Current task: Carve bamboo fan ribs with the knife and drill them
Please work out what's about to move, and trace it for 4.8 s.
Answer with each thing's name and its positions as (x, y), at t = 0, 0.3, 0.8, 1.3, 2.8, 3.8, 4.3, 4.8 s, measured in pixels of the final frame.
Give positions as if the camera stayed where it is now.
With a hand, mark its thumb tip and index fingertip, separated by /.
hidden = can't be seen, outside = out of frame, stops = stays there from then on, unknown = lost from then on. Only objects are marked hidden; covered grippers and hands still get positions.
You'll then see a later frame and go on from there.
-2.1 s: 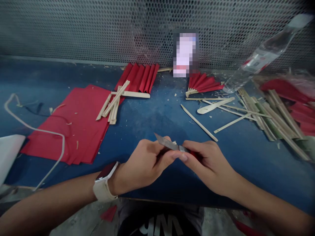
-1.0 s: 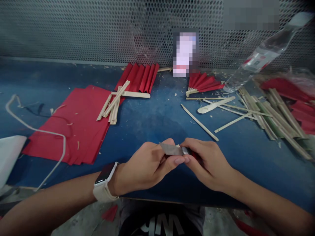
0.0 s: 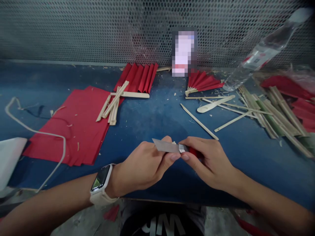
red and black utility knife: (188, 149) (188, 151) (187, 152) (188, 153) (187, 152) (184, 150) (183, 150) (188, 141)
flat bamboo fan rib: (173, 144) (175, 145) (174, 146) (172, 146) (173, 145) hidden hidden (159, 141)
left hand: (180, 150)/(174, 159) (181, 153)/(178, 159) (184, 154)/(172, 168) (185, 157)/(166, 168) (183, 156)/(169, 167) (181, 151)/(155, 160) (183, 150)/(172, 165) (168, 142)/(160, 155)
right hand: (179, 152)/(180, 155) (177, 153)/(182, 159) (175, 155)/(189, 165) (176, 155)/(190, 164) (174, 154)/(191, 165) (172, 152)/(189, 164) (173, 152)/(190, 164) (184, 142)/(197, 156)

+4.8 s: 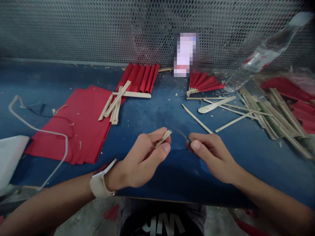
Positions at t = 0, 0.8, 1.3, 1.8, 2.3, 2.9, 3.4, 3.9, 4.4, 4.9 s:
red and black utility knife: (190, 141) (207, 143) (205, 146) (208, 137) (227, 175) (190, 144) stops
flat bamboo fan rib: (161, 140) (174, 152) (176, 151) (177, 150) (171, 148) (166, 144) (166, 146) (165, 149) stops
left hand: (171, 141)/(163, 154) (180, 150)/(175, 169) (179, 148)/(175, 168) (180, 151)/(182, 162) (180, 149)/(177, 158) (173, 142)/(174, 151) (180, 147)/(172, 158) (181, 147)/(170, 160) (180, 147)/(172, 160) (179, 145)/(174, 158)
right hand: (187, 141)/(199, 156) (181, 149)/(182, 152) (182, 146)/(187, 154) (187, 139)/(190, 147) (234, 200)/(215, 189) (185, 147)/(184, 152) (183, 148)/(186, 151) (185, 147)/(185, 149) (184, 147)/(184, 148) (183, 148)/(182, 146)

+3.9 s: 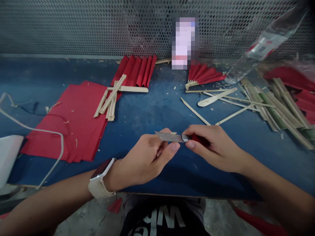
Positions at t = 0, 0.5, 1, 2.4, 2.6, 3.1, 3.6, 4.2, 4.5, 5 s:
red and black utility knife: (190, 138) (190, 138) (189, 139) (188, 137) (193, 132) (196, 126) (195, 130) (192, 133) (190, 134) (188, 137)
flat bamboo fan rib: (162, 144) (163, 145) (162, 145) (160, 140) (166, 132) (157, 132) (166, 134) (169, 133) stops
left hand: (178, 142)/(168, 156) (177, 142)/(170, 155) (177, 140)/(172, 154) (175, 137)/(173, 140) (166, 133)/(167, 134) (154, 134)/(154, 135) (161, 134)/(162, 138) (161, 139)/(164, 138) (160, 139)/(167, 136) (164, 142)/(173, 135)
right hand: (183, 142)/(184, 144) (182, 142)/(182, 143) (181, 143)/(180, 141) (182, 136)/(186, 142) (184, 130)/(188, 137) (190, 127)/(190, 131) (187, 128)/(185, 126) (183, 133)/(181, 125) (182, 134)/(182, 130) (182, 135)/(179, 136)

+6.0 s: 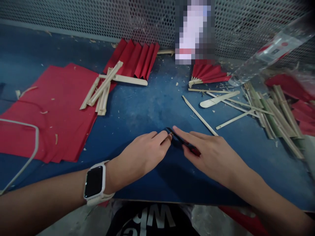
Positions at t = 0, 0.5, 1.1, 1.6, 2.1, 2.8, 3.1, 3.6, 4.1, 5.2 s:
red and black utility knife: (190, 147) (191, 147) (195, 148) (195, 148) (199, 162) (201, 156) (199, 151) (184, 152) stops
flat bamboo fan rib: (170, 134) (171, 136) hidden hidden (174, 136) (148, 144) (149, 140) (164, 148) (168, 129) (211, 103)
left hand: (159, 144)/(169, 139) (161, 143)/(169, 139) (165, 144)/(169, 143) (166, 143)/(170, 138) (164, 142)/(170, 140) (165, 141)/(163, 143) (164, 137)/(164, 144) (174, 135)/(161, 124) (171, 125)/(153, 128) unknown
right hand: (186, 142)/(174, 129) (185, 142)/(173, 134) (186, 143)/(172, 140) (184, 142)/(170, 139) (193, 156)/(180, 149) (186, 138)/(184, 134) (187, 135)/(185, 128) (194, 140)/(192, 129) (181, 154)/(186, 156) (204, 116)/(202, 120)

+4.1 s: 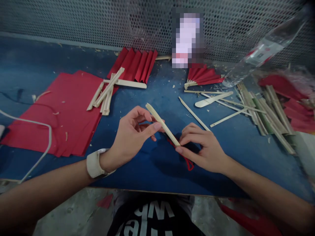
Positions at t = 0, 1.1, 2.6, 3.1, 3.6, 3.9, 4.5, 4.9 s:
red and black utility knife: (176, 147) (176, 147) (176, 147) (176, 147) (176, 147) (176, 147) (166, 145) (196, 117)
flat bamboo fan rib: (163, 126) (197, 103) stops
tapered bamboo fan rib: (195, 116) (195, 116) (195, 116) (195, 116) (194, 110) (191, 113) (147, 104) (149, 125)
right hand: (175, 147)/(180, 149) (199, 115)/(197, 119) (198, 116)/(195, 119) (196, 116)/(194, 119) (201, 116)/(199, 118) (201, 126)/(197, 128) (166, 160)/(166, 145) (197, 127)/(196, 119)

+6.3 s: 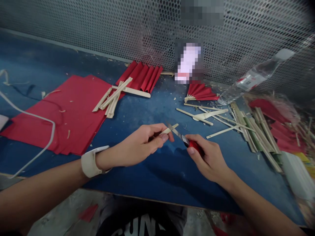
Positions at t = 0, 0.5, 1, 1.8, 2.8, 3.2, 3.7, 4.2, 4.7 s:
red and black utility knife: (191, 144) (206, 138) (194, 152) (181, 153) (193, 146) (198, 148) (192, 148) (191, 151) (187, 155)
tapered bamboo fan rib: (158, 137) (151, 151) (157, 166) (154, 174) (155, 148) (158, 134) (161, 140) (160, 147) (162, 151)
left hand: (170, 136)/(173, 142) (172, 137)/(180, 137) (182, 150)/(187, 160) (181, 158)/(191, 159) (172, 130)/(172, 140) (167, 131)/(171, 133) (165, 142)/(176, 135) (173, 145)/(177, 153) (173, 147)/(170, 158)
right hand: (187, 146)/(181, 141) (187, 147)/(187, 141) (183, 149)/(182, 150) (181, 153)/(178, 152) (186, 147)/(184, 145) (191, 151)/(193, 151) (185, 148)/(183, 146) (183, 152)/(182, 150) (180, 157)/(174, 150)

